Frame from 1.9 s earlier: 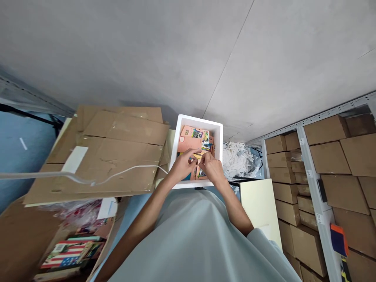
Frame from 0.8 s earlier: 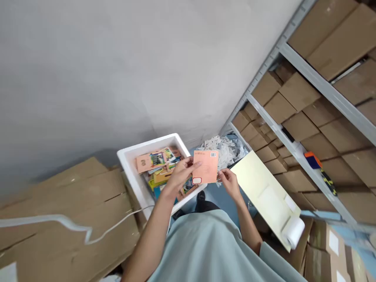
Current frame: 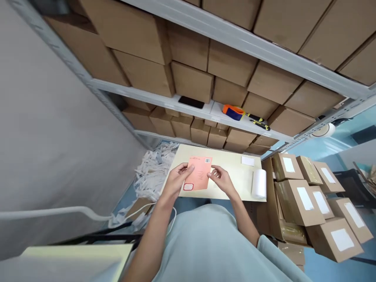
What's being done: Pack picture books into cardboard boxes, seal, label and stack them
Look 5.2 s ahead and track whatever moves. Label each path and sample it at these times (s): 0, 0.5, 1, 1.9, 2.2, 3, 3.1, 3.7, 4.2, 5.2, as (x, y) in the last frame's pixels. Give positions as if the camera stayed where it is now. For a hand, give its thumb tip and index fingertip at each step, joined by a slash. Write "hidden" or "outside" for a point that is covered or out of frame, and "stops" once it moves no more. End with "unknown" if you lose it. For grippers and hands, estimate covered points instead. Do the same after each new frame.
pink picture book: (198, 173) (227, 156) (233, 159) (230, 160) (229, 157) (232, 160) (233, 159) (235, 155) (233, 161) (232, 161)
left hand: (195, 167)/(194, 168) (220, 156)/(219, 157) (227, 160)/(224, 159) (219, 158)/(221, 157) (217, 157)/(219, 157) (221, 156)/(219, 157) (223, 159)/(222, 162) (234, 171)/(235, 166) (224, 163)/(221, 164) (224, 161)/(220, 161)
right hand: (206, 174)/(209, 170) (237, 159)/(232, 161) (240, 161)/(238, 158) (237, 162)/(234, 162) (237, 161)/(233, 161) (239, 164)/(237, 164) (239, 164)/(237, 164) (232, 164)/(229, 162) (236, 161)/(232, 160) (240, 163)/(233, 165)

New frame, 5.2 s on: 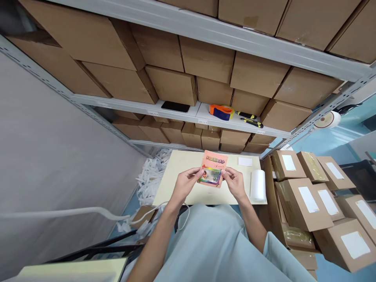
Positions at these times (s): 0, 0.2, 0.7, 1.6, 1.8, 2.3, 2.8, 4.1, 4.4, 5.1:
pink picture book: (212, 169) (214, 170) (216, 158) (211, 170) (206, 168) (212, 168) (213, 174) (181, 171) (180, 162) (179, 160)
left hand: (204, 170)/(204, 169) (208, 173)/(206, 173) (210, 172)/(209, 170) (204, 175)/(202, 175) (198, 171)/(196, 172) (206, 178)/(204, 170) (205, 178)/(201, 177) (173, 172)/(174, 169) (171, 166)/(172, 163) (212, 182)/(210, 179)
right hand: (221, 170)/(217, 172) (222, 168)/(218, 170) (213, 174)/(212, 168) (215, 168)/(213, 168) (218, 167)/(219, 163) (217, 173)/(214, 177) (220, 172)/(216, 176) (181, 170)/(184, 167) unknown

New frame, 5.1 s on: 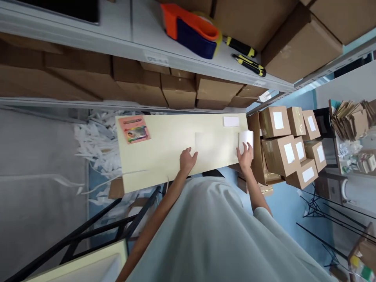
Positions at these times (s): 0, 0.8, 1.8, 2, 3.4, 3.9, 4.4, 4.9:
pink picture book: (135, 129) (135, 129) (135, 129) (135, 129) (133, 128) (171, 143) (170, 155) (168, 155)
translucent foam wrap sheet: (211, 149) (207, 148) (180, 151) (180, 150) (181, 155) stops
left hand: (196, 152)/(192, 149) (209, 155)/(204, 146) (196, 155)/(181, 144) (195, 155)/(180, 145) (128, 131)/(129, 132) (162, 150)/(161, 150) (160, 161)/(160, 160) (156, 161)/(151, 160)
right hand: (237, 148)/(242, 143) (237, 148)/(248, 136) (239, 145)/(248, 135) (241, 145)/(250, 134) (139, 145)/(137, 140) (175, 148)/(178, 151) (178, 156)/(179, 159) (178, 157)/(179, 158)

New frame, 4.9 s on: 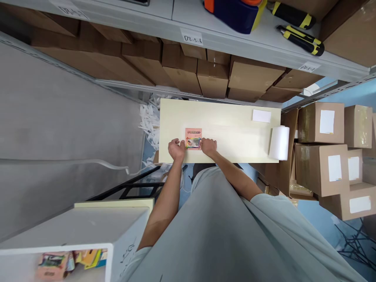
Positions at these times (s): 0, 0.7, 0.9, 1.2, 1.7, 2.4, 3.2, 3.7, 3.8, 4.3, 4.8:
pink picture book: (193, 139) (195, 139) (199, 139) (205, 137) (211, 139) stops
translucent foam wrap sheet: (203, 141) (202, 140) (203, 138) (207, 134) (211, 136) (212, 138) (212, 135) (214, 138) stops
yellow and black utility knife: (302, 40) (302, 40) (302, 40) (302, 40) (302, 40) (302, 40) (302, 40) (302, 40) (302, 40) (291, 38) (251, 112)
left hand: (183, 141)/(180, 140) (188, 142)/(188, 143) (194, 143)/(194, 143) (205, 144)/(204, 142) (219, 145)/(220, 143) (209, 143)/(206, 136) (212, 139)/(212, 136) unknown
right hand: (201, 142)/(202, 143) (203, 144)/(202, 144) (203, 142)/(202, 143) (209, 139)/(207, 140) (221, 141)/(217, 141) (218, 141)/(218, 144) (217, 141)/(214, 138) (229, 122)/(226, 116) (247, 99)/(245, 92) (291, 59)/(294, 42) (252, 121)/(254, 113)

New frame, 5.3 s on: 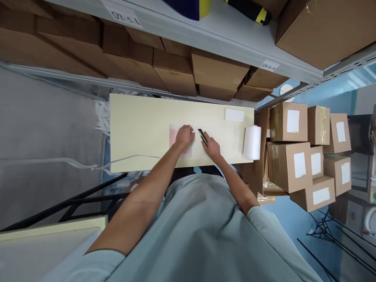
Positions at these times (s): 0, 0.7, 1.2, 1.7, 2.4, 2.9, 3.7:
yellow and black utility knife: (203, 137) (199, 132) (200, 141) (201, 155) (206, 162) (238, 63) (253, 37)
left hand: (192, 133)/(193, 131) (192, 132)/(193, 127) (192, 132)/(193, 127) (193, 132)/(194, 127) (194, 134)/(195, 129) (228, 85)/(229, 83) (168, 146)/(161, 141)
right hand: (203, 141)/(205, 132) (201, 137)/(199, 126) (203, 147)/(199, 136) (204, 162)/(200, 151) (210, 169)/(206, 157) (240, 78)/(242, 68) (204, 128)/(199, 124)

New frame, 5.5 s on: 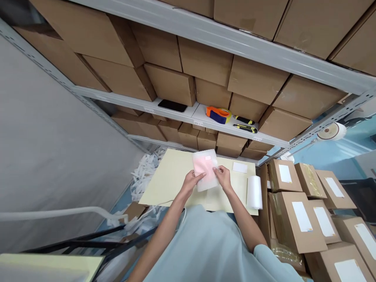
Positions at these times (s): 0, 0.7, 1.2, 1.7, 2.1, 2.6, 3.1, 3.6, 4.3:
pink picture book: (204, 169) (198, 167) (179, 171) (159, 172) (159, 166) (156, 164) (161, 160) (160, 161) (149, 172)
translucent foam wrap sheet: (206, 170) (198, 167) (176, 170) (154, 172) (156, 167) (154, 165) (159, 161) (158, 162) (149, 172)
left hand: (206, 173)/(201, 172) (195, 168)/(192, 154) (177, 165)/(181, 168) (162, 161)/(169, 161) (146, 152)/(157, 162) (158, 163)/(162, 163) (164, 168)/(165, 163) (164, 167)/(163, 162) (75, 244)/(70, 244)
right hand: (213, 168)/(215, 171) (204, 168)/(203, 171) (191, 166)/(190, 166) (168, 185)/(174, 164) (167, 175)/(168, 178) (157, 170)/(163, 171) (163, 163)/(165, 167) (168, 168)/(172, 169) (123, 217)/(137, 199)

